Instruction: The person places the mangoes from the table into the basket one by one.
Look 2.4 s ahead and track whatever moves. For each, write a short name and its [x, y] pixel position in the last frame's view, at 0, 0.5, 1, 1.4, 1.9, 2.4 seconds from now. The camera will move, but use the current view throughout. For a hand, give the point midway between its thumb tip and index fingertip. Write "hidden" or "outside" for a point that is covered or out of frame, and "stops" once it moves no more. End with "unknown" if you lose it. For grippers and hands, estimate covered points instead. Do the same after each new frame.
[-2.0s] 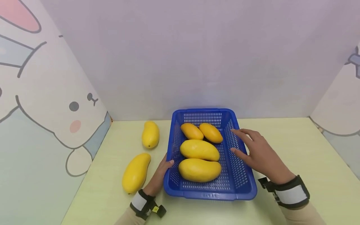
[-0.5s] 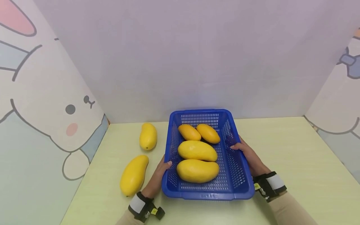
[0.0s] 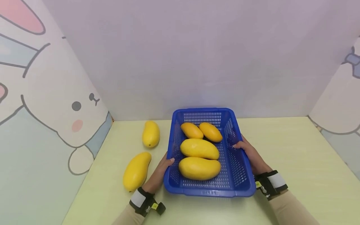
left hand: [176, 151] [167, 146] [153, 139] [143, 139] [142, 141] [145, 146]

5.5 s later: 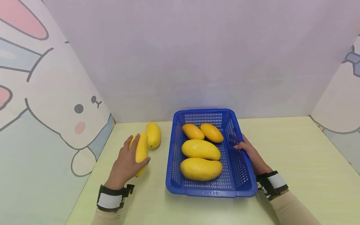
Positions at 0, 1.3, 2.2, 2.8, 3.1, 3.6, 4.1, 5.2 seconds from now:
large yellow mango: [139, 153] [151, 146] [157, 139] [168, 130] [174, 128] [186, 123] [197, 122] [203, 124]
left hand: [146, 146] [155, 146] [159, 140] [169, 132] [175, 129] [188, 124] [198, 123] [207, 126]

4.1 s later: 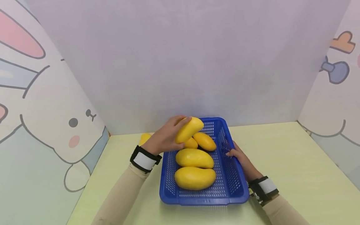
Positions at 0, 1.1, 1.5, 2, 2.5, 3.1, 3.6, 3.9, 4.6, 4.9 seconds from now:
large yellow mango: [188, 130] [196, 132] [195, 132] [195, 131] [196, 131] [194, 130] [193, 130] stops
left hand: [190, 131] [199, 134] [199, 133] [199, 132] [199, 132] [197, 130] [195, 127] [191, 127] [180, 133] [175, 137]

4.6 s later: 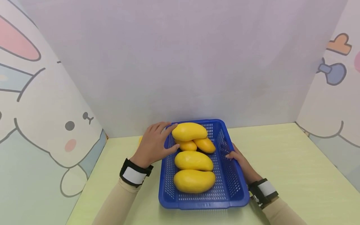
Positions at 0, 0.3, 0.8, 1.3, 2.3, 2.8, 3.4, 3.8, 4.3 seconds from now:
left hand: [180, 135] [174, 139] [166, 145] [161, 149] [154, 145] [152, 142] [155, 137] [155, 136] [155, 140]

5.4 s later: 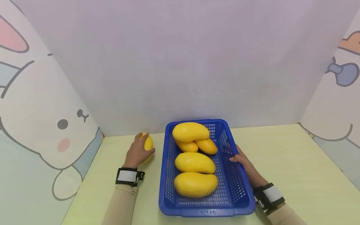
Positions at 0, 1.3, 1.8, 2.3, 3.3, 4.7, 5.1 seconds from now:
yellow mango: [146, 146] [146, 133] [148, 131] [152, 131] [165, 134] [180, 145] [190, 147]
left hand: [153, 141] [155, 132] [156, 131] [161, 131] [174, 137] [187, 148] [197, 149]

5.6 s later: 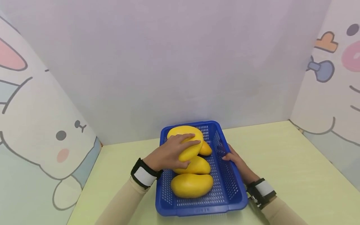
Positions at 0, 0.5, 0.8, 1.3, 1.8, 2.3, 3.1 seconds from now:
left hand: [197, 152] [198, 154] [198, 154] [196, 153] [195, 153] [194, 154] [192, 146]

